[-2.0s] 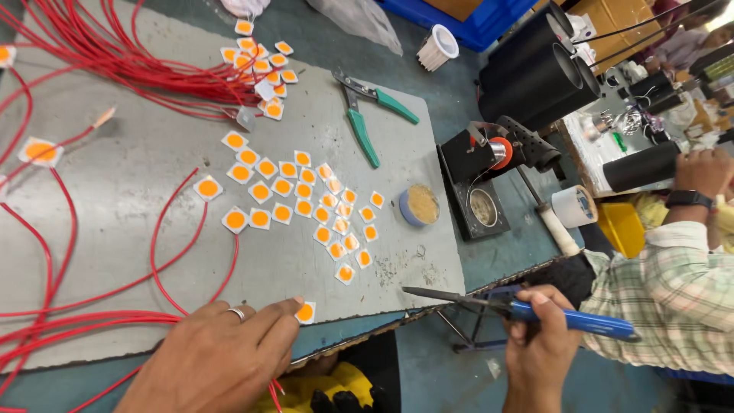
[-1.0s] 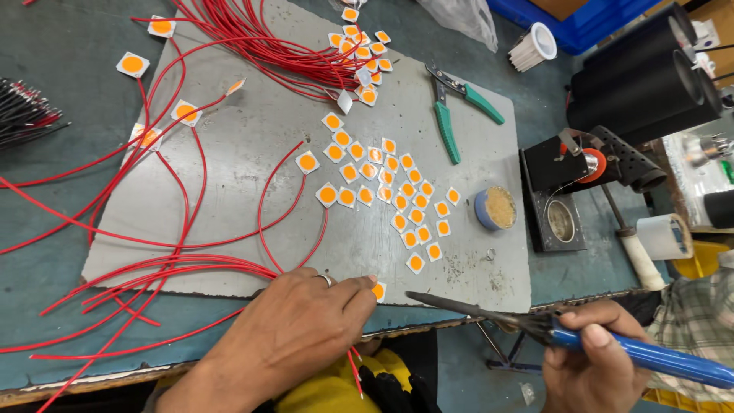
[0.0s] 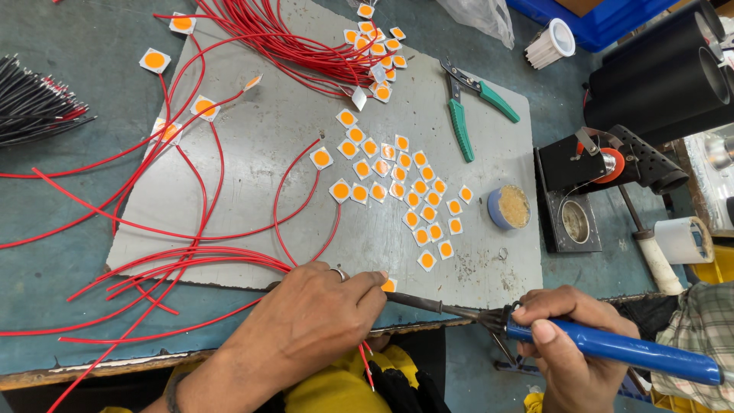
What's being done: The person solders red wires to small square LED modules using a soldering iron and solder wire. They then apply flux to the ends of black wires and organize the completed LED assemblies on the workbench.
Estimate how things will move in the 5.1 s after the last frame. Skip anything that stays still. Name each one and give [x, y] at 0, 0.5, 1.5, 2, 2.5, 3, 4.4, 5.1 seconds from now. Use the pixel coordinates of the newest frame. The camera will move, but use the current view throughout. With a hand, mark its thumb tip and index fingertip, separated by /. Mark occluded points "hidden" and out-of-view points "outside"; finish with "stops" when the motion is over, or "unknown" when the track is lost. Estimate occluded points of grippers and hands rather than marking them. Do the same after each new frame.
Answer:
blue soldering iron: [514, 326] [523, 328] [516, 326] [519, 327] [519, 325] [559, 315] [451, 251] [437, 256]
square orange LED module: [389, 285] [389, 288] [390, 287] [390, 288] [390, 288] [389, 290] [377, 195] [377, 195]
square orange LED module: [427, 260] [427, 260] [427, 260] [427, 260] [427, 260] [427, 260] [401, 278] [392, 280]
left hand: [359, 312]/[359, 297] [360, 311]/[364, 295] [359, 312]/[362, 298] [360, 316]/[361, 303] [359, 317]/[362, 301] [356, 320]/[362, 300] [371, 300]/[379, 280] [358, 281]/[361, 268]
right hand: [537, 319]/[527, 312] [549, 321]/[540, 311] [542, 326]/[533, 313] [543, 326]/[533, 311] [545, 324]/[534, 311] [601, 301]/[578, 294] [419, 288]/[443, 262] [411, 292]/[429, 267]

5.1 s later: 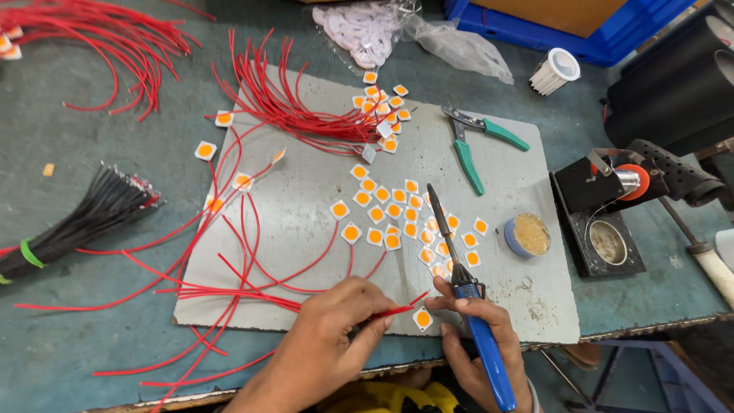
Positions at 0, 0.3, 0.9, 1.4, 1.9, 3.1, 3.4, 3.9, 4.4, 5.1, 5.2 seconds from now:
blue soldering iron: [467, 291] [455, 289] [440, 295] [515, 316] [587, 397] [563, 369] [647, 353] [535, 388] [518, 383] [648, 345] [666, 342]
small bunch of red wires: [287, 304] [277, 304] [291, 304] [297, 317] [297, 322] [305, 322] [300, 325] [301, 327] [305, 327] [278, 329] [262, 309]
square orange LED module: [423, 319] [419, 317] [402, 322] [399, 329] [399, 332] [405, 331] [402, 335] [400, 331] [403, 332] [388, 342] [381, 345]
left hand: [387, 323]/[389, 310] [385, 323]/[384, 311] [383, 361]/[379, 337] [368, 365]/[364, 354] [367, 368]/[359, 361] [374, 365]/[366, 361] [369, 366]/[363, 362] [370, 366]/[363, 359] [372, 369]/[363, 362] [353, 361]/[347, 362] [354, 356]/[349, 355]
right hand: [446, 330]/[459, 304] [434, 327]/[446, 302] [411, 338]/[431, 305] [510, 348]/[526, 314] [626, 407]/[609, 382] [585, 380]/[578, 353] [686, 368]/[669, 357] [563, 406]/[554, 383] [540, 402]/[535, 379] [682, 356]/[664, 342] [706, 343]/[682, 335]

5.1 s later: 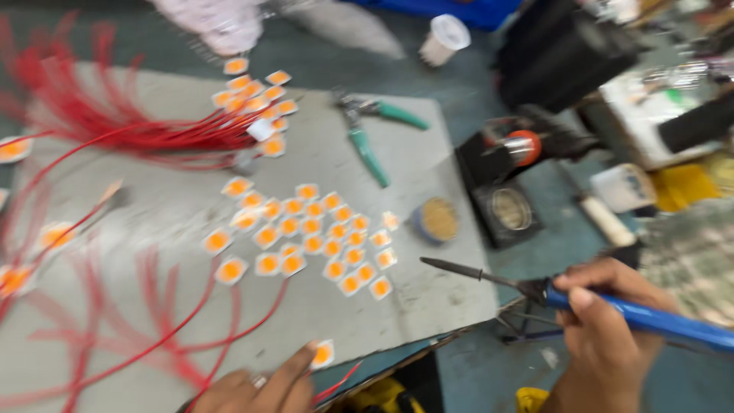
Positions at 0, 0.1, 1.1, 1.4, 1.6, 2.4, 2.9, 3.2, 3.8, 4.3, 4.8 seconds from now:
blue soldering iron: [553, 295] [566, 286] [555, 291] [554, 289] [553, 293] [390, 302] [370, 297] [368, 304] [512, 314] [489, 347] [458, 361]
small bunch of red wires: [193, 375] [169, 356] [145, 358] [101, 369] [240, 332] [189, 365] [189, 372] [195, 371] [206, 366] [202, 362] [203, 353]
square orange LED module: [321, 353] [318, 356] [311, 363] [281, 313] [250, 281] [230, 244] stops
square orange LED module: [381, 288] [381, 288] [381, 288] [381, 288] [381, 288] [350, 316] [335, 337] [331, 340] [329, 339] stops
left hand: [290, 382]/[283, 385] [292, 374]/[286, 375] [317, 376]/[314, 368] [285, 371]/[274, 360] [249, 355]/[242, 341] [303, 372]/[299, 362] [305, 377]/[301, 355] [311, 382]/[309, 363] [318, 388]/[311, 364] [309, 380]/[310, 344] [313, 377]/[306, 354]
right hand: [579, 300]/[564, 288] [595, 280]/[578, 277] [579, 280]/[564, 277] [577, 277]/[563, 274] [581, 282]/[563, 278] [375, 330]/[383, 312] [350, 344]/[360, 312] [350, 355]/[358, 327] [563, 347]/[528, 321] [515, 352]/[500, 329] [481, 374]/[466, 348]

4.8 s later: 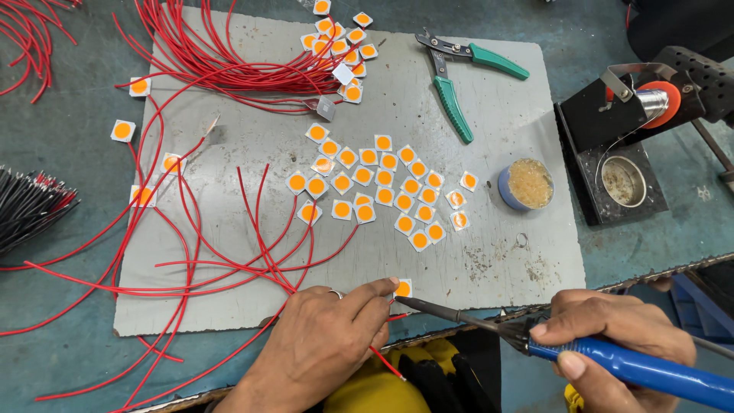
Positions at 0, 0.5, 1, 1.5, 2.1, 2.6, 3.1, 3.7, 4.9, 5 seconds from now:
blue soldering iron: [536, 341] [522, 343] [530, 334] [516, 339] [669, 315] [656, 300] [667, 280] [671, 283] [581, 322] [576, 323]
small bunch of red wires: [288, 287] [290, 284] [294, 284] [291, 284] [259, 289] [258, 290] [262, 293] [269, 296] [311, 281] [310, 281]
square orange LED module: [403, 289] [404, 286] [406, 285] [404, 287] [383, 302] [384, 305] [388, 304] [394, 304] [420, 285] [420, 284]
left hand: [381, 326]/[376, 305] [380, 320]/[377, 300] [382, 317]/[380, 302] [382, 318]/[379, 304] [356, 308]/[360, 304] [352, 317]/[355, 314] [354, 318]/[360, 314] [366, 320]/[361, 317] [406, 320]/[397, 304] [405, 323]/[397, 303]
right hand: [563, 360]/[547, 330] [552, 371]/[536, 336] [565, 363]/[550, 325] [549, 368]/[532, 339] [718, 321]/[686, 306] [700, 302]/[672, 290] [716, 275]/[681, 270] [721, 276]/[684, 271] [625, 319]/[598, 306] [619, 319]/[592, 307]

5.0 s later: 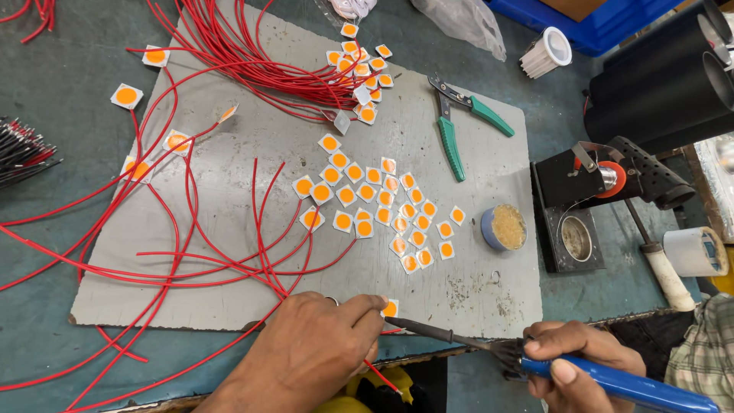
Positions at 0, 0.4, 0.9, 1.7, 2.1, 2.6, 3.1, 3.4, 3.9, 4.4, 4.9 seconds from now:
blue soldering iron: [525, 361] [518, 362] [529, 366] [529, 363] [467, 264] [428, 288] [414, 289] [475, 306] [608, 364] [598, 366] [599, 360]
small bunch of red wires: [279, 291] [279, 293] [278, 294] [276, 294] [228, 287] [261, 295] [253, 296] [243, 299] [181, 279] [191, 293] [194, 299]
square orange LED module: [390, 309] [390, 308] [390, 309] [389, 311] [346, 220] [339, 195] stops
square orange LED module: [409, 263] [409, 263] [409, 263] [409, 263] [409, 263] [395, 308] [388, 310] [388, 320] stops
left hand: [370, 346]/[364, 325] [368, 347]/[367, 322] [371, 348]/[367, 324] [368, 349]/[363, 328] [343, 298]/[335, 273] [359, 324]/[367, 295] [348, 351]/[357, 330] [335, 354]/[342, 336] [305, 344]/[314, 332] [311, 346]/[326, 329] [303, 347]/[323, 335]
right hand: [562, 361]/[539, 348] [551, 366]/[530, 348] [560, 365]/[544, 351] [562, 363]/[552, 347] [453, 303]/[456, 271] [398, 328]/[418, 301] [383, 333]/[403, 297] [448, 331]/[471, 307] [652, 390]/[617, 355] [623, 359]/[605, 361] [626, 350]/[606, 348]

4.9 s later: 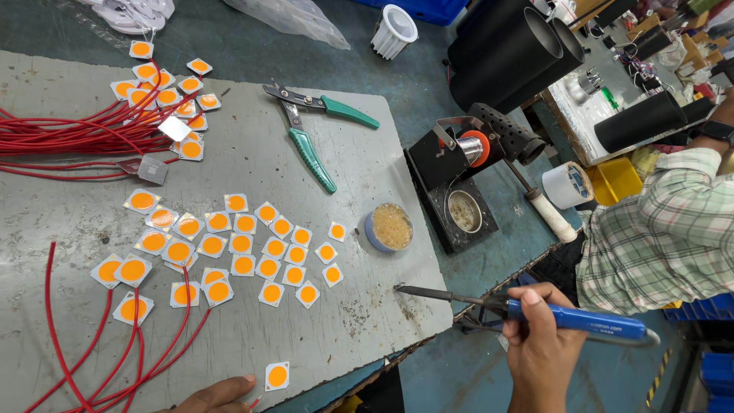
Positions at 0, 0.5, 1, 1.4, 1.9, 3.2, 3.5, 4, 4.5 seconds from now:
blue soldering iron: [514, 309] [520, 301] [519, 305] [519, 303] [519, 288] [499, 292] [488, 292] [481, 321] [430, 361]
small bunch of red wires: [84, 402] [99, 412] outside outside [116, 398] [128, 412] [133, 403] [148, 391] [143, 392]
left hand: [244, 397]/[265, 375] outside [249, 412]/outside [254, 403]/[245, 405] [249, 403]/[265, 397] [252, 404]/[252, 396] [262, 394]/[260, 385] [271, 409]/[258, 397] [258, 411]/[256, 394]
right hand: [532, 292]/[517, 296] [537, 284]/[525, 288] [532, 289]/[523, 292] [532, 284]/[523, 287] [535, 268]/[523, 277] [518, 274]/[503, 281] [499, 271]/[486, 283] [502, 302]/[491, 310] [443, 353]/[440, 341]

